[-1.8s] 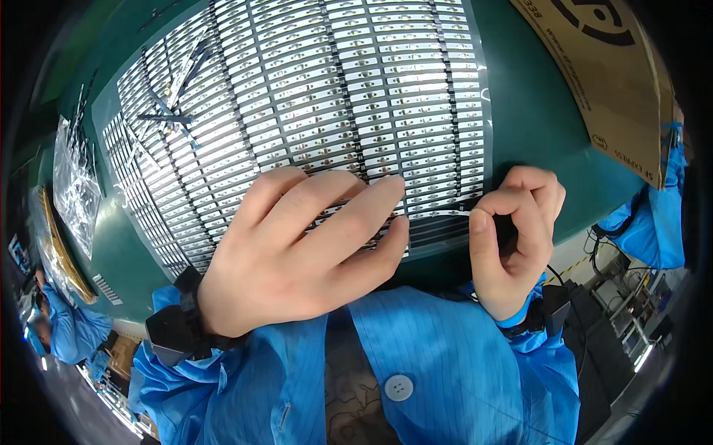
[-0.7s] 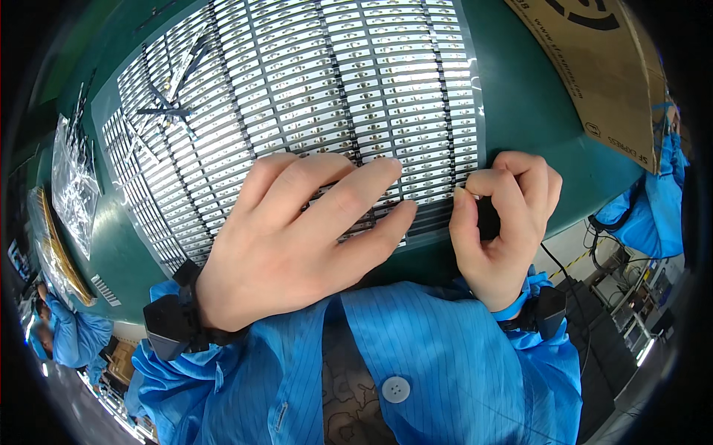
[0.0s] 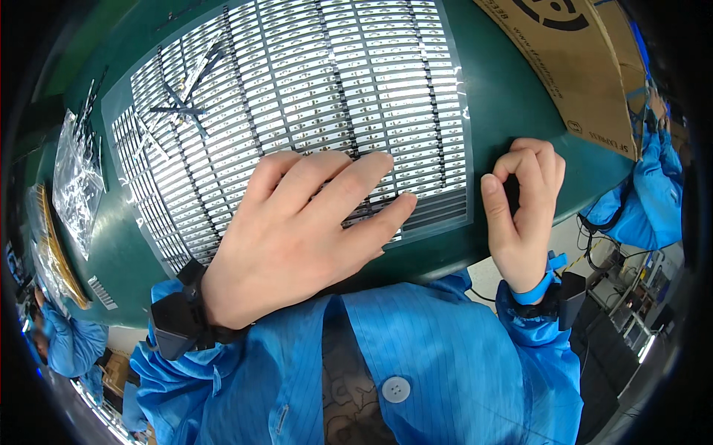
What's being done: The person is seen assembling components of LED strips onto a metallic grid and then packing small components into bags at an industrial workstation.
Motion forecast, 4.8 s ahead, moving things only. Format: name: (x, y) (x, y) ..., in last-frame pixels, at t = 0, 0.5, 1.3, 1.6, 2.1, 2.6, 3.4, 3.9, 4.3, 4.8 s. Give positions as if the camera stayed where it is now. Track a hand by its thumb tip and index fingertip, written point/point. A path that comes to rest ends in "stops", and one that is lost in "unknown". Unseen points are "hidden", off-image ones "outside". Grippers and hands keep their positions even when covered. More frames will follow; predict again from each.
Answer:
white LED strip: hidden hidden hidden hidden hidden hidden (348, 217) (373, 272) (386, 286) (387, 277)
LED strip with dark backing: (178, 110) (178, 110) (204, 107) (213, 106) (212, 106) (229, 112) (268, 129) stops
left hand: (355, 244)/(405, 202) (344, 259)/(385, 194) (188, 124)/(183, 107) (184, 115)/(184, 95) (186, 120)/(183, 105) (195, 109)/(190, 98) (291, 235)/(290, 227) (326, 268)/(322, 255) (344, 284)/(341, 269) (344, 284)/(341, 269)
right hand: (484, 181)/(497, 178) (477, 180)/(488, 168) (493, 174)/(503, 165) (494, 173)/(506, 165) (502, 172)/(511, 167) (480, 184)/(491, 175) (389, 219)/(388, 196) (405, 260)/(404, 262) (413, 280)/(412, 280) (426, 268)/(424, 268)

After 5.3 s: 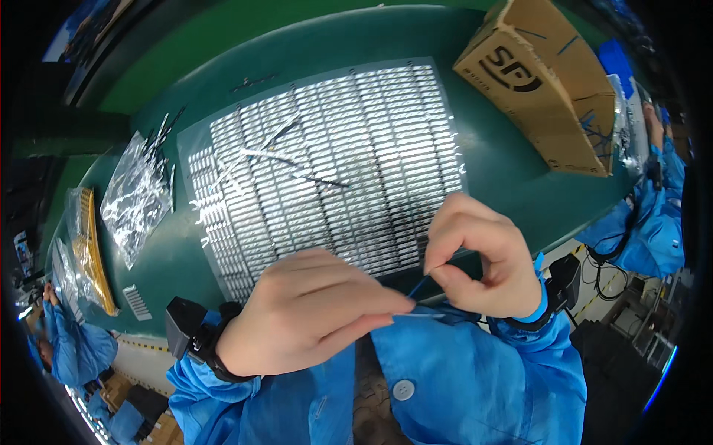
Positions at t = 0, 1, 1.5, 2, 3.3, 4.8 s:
white LED strip: (417, 315) (366, 281) hidden hidden (459, 121) (467, 122)
left hand: (384, 320)/(399, 304) (347, 281)/(355, 269) (337, 264)/(360, 241) (335, 264)/(354, 212) unknown
right hand: (439, 273)/(438, 269) (597, 91)/(599, 83) (594, 128)/(601, 120) (401, 262)/(418, 244) (482, 130)/(485, 134) (493, 131)/(494, 135)

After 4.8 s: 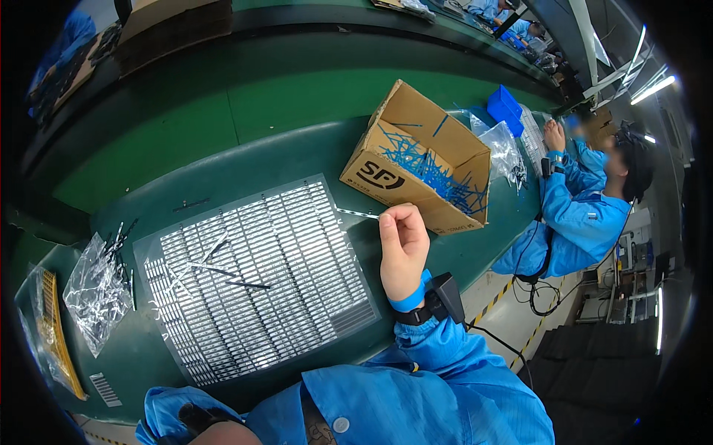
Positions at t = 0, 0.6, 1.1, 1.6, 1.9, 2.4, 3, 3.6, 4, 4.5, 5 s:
white LED strip: (360, 214) (364, 205) (383, 231) (371, 257) (363, 274) (325, 296) (396, 220) (388, 222) (379, 225) (384, 246) (384, 282)
right hand: (381, 215)/(383, 218) (388, 207)/(389, 209) (412, 232)/(411, 236) (385, 309)/(381, 305) (382, 268)/(380, 273) (344, 288)/(343, 295) (432, 221)/(417, 223) (409, 222)/(406, 229) (399, 225)/(398, 232) (403, 243)/(405, 246) (395, 272)/(396, 274)

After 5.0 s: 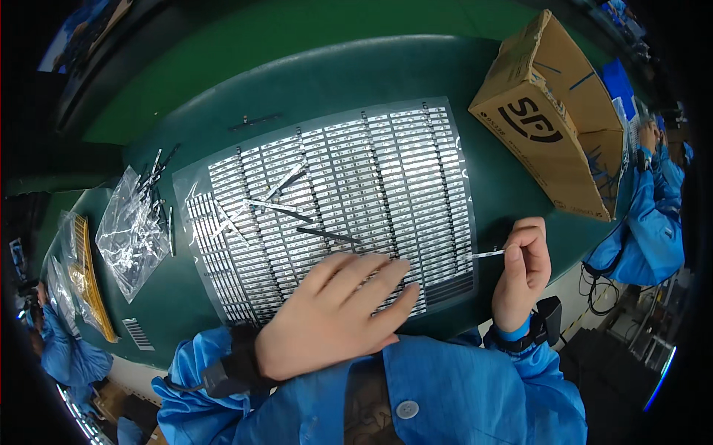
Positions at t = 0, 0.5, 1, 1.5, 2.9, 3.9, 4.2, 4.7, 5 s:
white LED strip: (488, 254) (501, 244) (513, 245) (452, 286) (447, 282) stops
left hand: (391, 329)/(409, 291) (390, 310)/(407, 283) (391, 316)/(413, 278) (392, 332)/(409, 295) (393, 319)/(414, 293) (390, 333)/(429, 292) (384, 338)/(427, 290) (319, 266)/(338, 249) (311, 230)/(317, 219)
right hand: (503, 246)/(503, 248) (523, 237)/(521, 240) (533, 241)/(529, 246) (473, 280)/(481, 281) (467, 278)/(478, 279) (478, 267)/(491, 264) (477, 264)/(498, 253) (488, 263)/(505, 246) (491, 260)/(508, 244)

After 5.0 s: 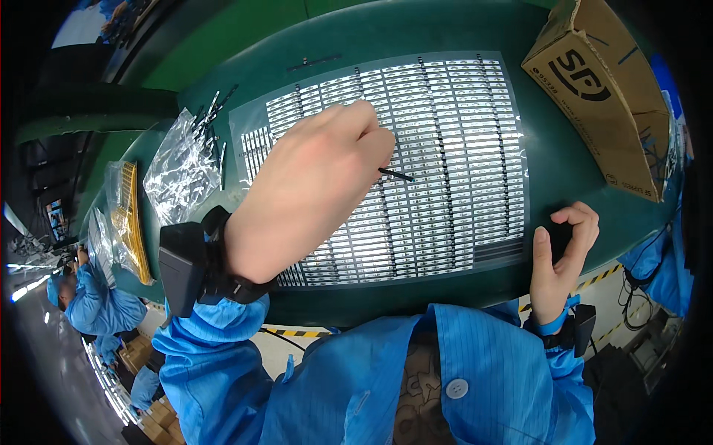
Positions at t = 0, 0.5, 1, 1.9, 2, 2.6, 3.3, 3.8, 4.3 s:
LED strip with dark backing: (390, 172) (403, 175) (463, 285) (471, 291) (471, 291) (487, 321) (454, 315) (478, 286) (458, 285)
left hand: (365, 170)/(372, 157) (382, 163)/(385, 153) (440, 278)/(441, 269) (439, 292)/(443, 275) (441, 293)/(444, 276) (446, 332)/(463, 321) (434, 311)/(444, 302) (448, 292)/(453, 283) (440, 286)/(448, 272)
right hand: (540, 231)/(558, 216) (547, 233)/(562, 219) (479, 288)/(484, 288) (486, 289)/(484, 289) (487, 290)/(484, 290) (496, 274)/(491, 272) (657, 115)/(657, 112) (555, 256)/(566, 241) (472, 296)/(480, 289)

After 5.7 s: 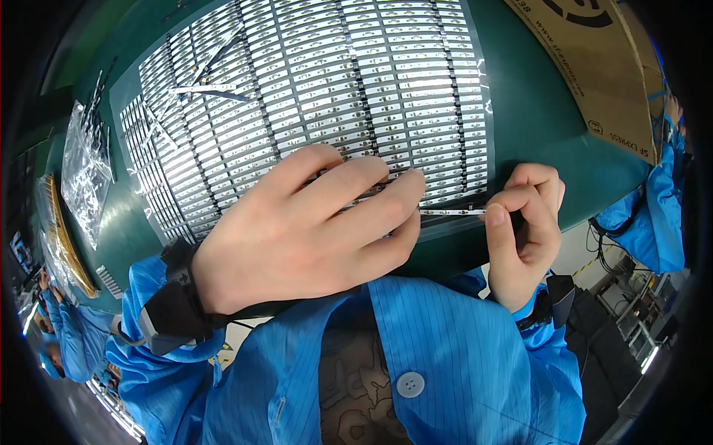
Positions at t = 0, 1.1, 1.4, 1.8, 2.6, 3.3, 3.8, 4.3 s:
LED strip with dark backing: (202, 89) (202, 89) (202, 89) (202, 89) (198, 89) (194, 90) (183, 102) (190, 102)
left hand: (368, 223)/(401, 217) (368, 223)/(407, 217) (365, 231)/(413, 214) (359, 251)/(422, 211) (222, 116)/(224, 92) (189, 102)/(188, 86) (189, 125)/(188, 109) (180, 119)/(197, 113)
right hand: (483, 209)/(490, 213) (478, 203)/(488, 202) (475, 199)/(484, 197) (482, 197)/(495, 193) (517, 181)/(532, 173) (519, 172)/(533, 168) (522, 169)/(535, 167) (523, 168)/(534, 161)

